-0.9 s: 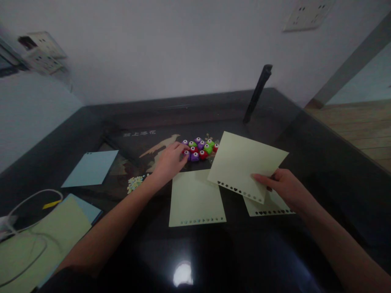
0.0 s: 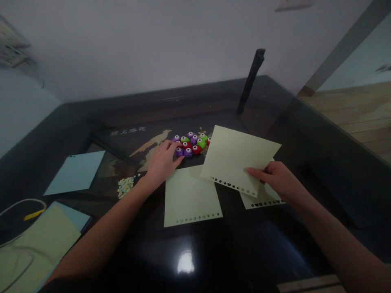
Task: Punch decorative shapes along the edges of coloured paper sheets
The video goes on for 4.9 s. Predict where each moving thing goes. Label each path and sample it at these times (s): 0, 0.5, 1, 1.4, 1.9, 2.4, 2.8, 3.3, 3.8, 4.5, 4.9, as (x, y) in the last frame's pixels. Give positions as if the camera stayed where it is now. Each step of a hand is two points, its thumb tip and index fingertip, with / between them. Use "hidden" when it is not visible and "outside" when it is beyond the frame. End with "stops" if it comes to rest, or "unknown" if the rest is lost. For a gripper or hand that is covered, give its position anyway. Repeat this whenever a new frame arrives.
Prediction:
light green paper sheet with punched edge: (238, 160) (237, 160) (259, 142) (259, 141) (260, 141) (264, 139) (262, 139) (259, 147) (258, 149) stops
purple craft punch: (188, 152) (189, 153) (214, 173) (219, 169) (215, 167) stops
left hand: (182, 156)/(182, 146) (188, 157)/(186, 150) (217, 181)/(217, 163) (223, 174)/(223, 166) (219, 168)/(218, 162) (222, 177)/(219, 167) (223, 175)/(217, 171) (222, 175)/(217, 169) (222, 176)/(217, 173) (220, 173)/(215, 173) (220, 173)/(217, 172)
right hand: (246, 171)/(247, 176) (245, 171)/(247, 177) (259, 160)/(259, 163) (260, 159)/(260, 163) (256, 166)/(259, 171) (258, 163)/(262, 169) (259, 167)/(263, 171) (256, 167)/(261, 174) (255, 169)/(259, 174) (255, 170)/(256, 169) (256, 169)/(256, 169)

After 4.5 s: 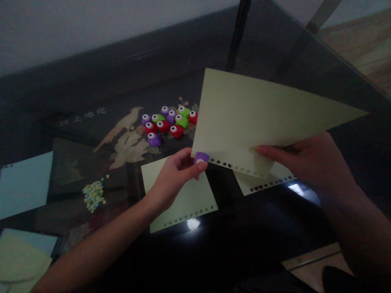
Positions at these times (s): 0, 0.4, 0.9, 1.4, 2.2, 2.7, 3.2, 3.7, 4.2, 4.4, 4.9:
light green paper sheet with punched edge: (258, 123) (258, 124) (259, 124) (259, 124) (259, 124) (259, 129) (258, 132) stops

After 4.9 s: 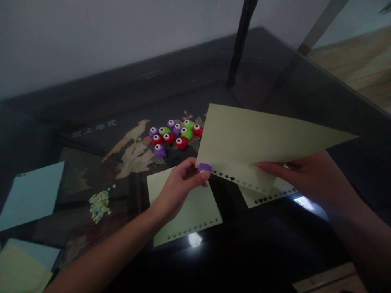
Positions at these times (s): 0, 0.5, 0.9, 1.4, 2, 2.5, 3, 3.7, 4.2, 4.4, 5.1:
light green paper sheet with punched edge: (260, 146) (260, 146) (260, 145) (259, 145) (259, 145) (259, 145) (260, 145) (260, 146) (263, 148) (273, 155) (279, 146)
purple craft punch: (205, 169) (205, 169) (204, 170) (204, 169) (205, 169) (205, 169) (205, 170) (205, 170) (205, 172) (211, 176) (220, 178)
left hand: (211, 173)/(206, 171) (211, 173)/(206, 171) (211, 173)/(207, 172) (211, 172)/(206, 171) (211, 173)/(205, 172) (210, 173)/(205, 172) (211, 173)/(206, 172) (211, 173)/(206, 171) (212, 175)/(207, 174) (218, 179)/(211, 175) (228, 189)/(225, 172)
right hand: (258, 166)/(255, 160) (259, 165)/(256, 161) (260, 167)/(256, 159) (260, 165)/(257, 162) (260, 165)/(256, 160) (259, 166)/(256, 161) (260, 166)/(256, 160) (259, 165)/(256, 161) (263, 168)/(261, 166) (271, 174)/(267, 171) (275, 168)/(273, 163)

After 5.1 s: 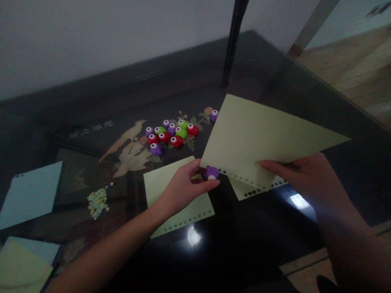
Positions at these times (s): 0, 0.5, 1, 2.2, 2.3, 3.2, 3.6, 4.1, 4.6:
light green paper sheet with punched edge: (265, 142) (275, 131) (273, 133) (277, 130) (277, 129) (268, 133) (255, 146) (255, 146) (257, 163)
purple craft punch: (211, 173) (210, 177) (208, 176) (198, 136) (203, 121) (208, 111) stops
left hand: (218, 183)/(216, 168) (215, 188)/(214, 168) (209, 186)/(215, 164) (203, 146)/(204, 129) (204, 130)/(206, 116) (207, 115)/(208, 104) (223, 111)/(227, 106) (220, 121)/(225, 117) (222, 142)/(225, 142)
right hand: (260, 163)/(259, 158) (268, 159)/(268, 154) (269, 157)/(270, 155) (285, 142)/(283, 141) (286, 142)/(284, 140) (286, 142)/(283, 135) (274, 149)/(267, 144) (275, 148)/(277, 137) (274, 153)/(275, 132)

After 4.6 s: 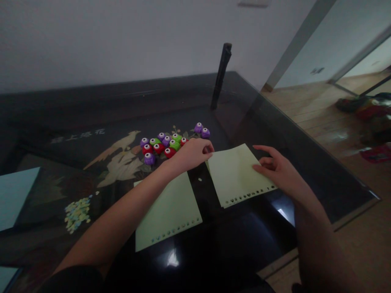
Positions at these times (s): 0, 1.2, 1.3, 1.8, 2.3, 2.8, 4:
left hand: (211, 154)/(214, 155) (209, 159)/(211, 156) (210, 159)/(212, 156) (209, 160)/(211, 156) (209, 160)/(212, 156) (209, 160)/(210, 156) (149, 193)/(146, 176)
right hand: (252, 166)/(252, 149) (252, 168)/(248, 156) (251, 169)/(248, 157) (251, 168)/(248, 156) (250, 168)/(247, 157) (250, 169)/(249, 156) (185, 179)/(181, 162)

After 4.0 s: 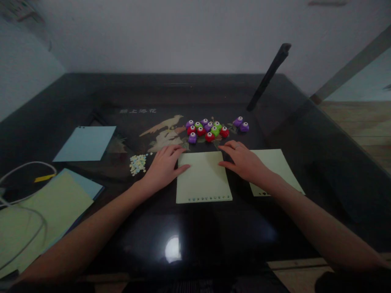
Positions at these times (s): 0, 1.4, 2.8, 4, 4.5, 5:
light green paper sheet with punched edge: (203, 176) (202, 171) (200, 158) (185, 140) (220, 131) (219, 136)
green craft punch: (218, 126) (218, 126) (218, 126) hidden (251, 160) (245, 163)
left hand: (189, 164)/(187, 150) (183, 155)/(181, 152) (198, 176)/(191, 183) (193, 163)/(188, 173) (227, 156)/(225, 168) (227, 159)/(224, 173)
right hand: (220, 161)/(218, 147) (218, 157)/(224, 159) (229, 143)/(225, 149) (219, 131)/(219, 127) (248, 166)/(244, 154) (243, 170)/(240, 158)

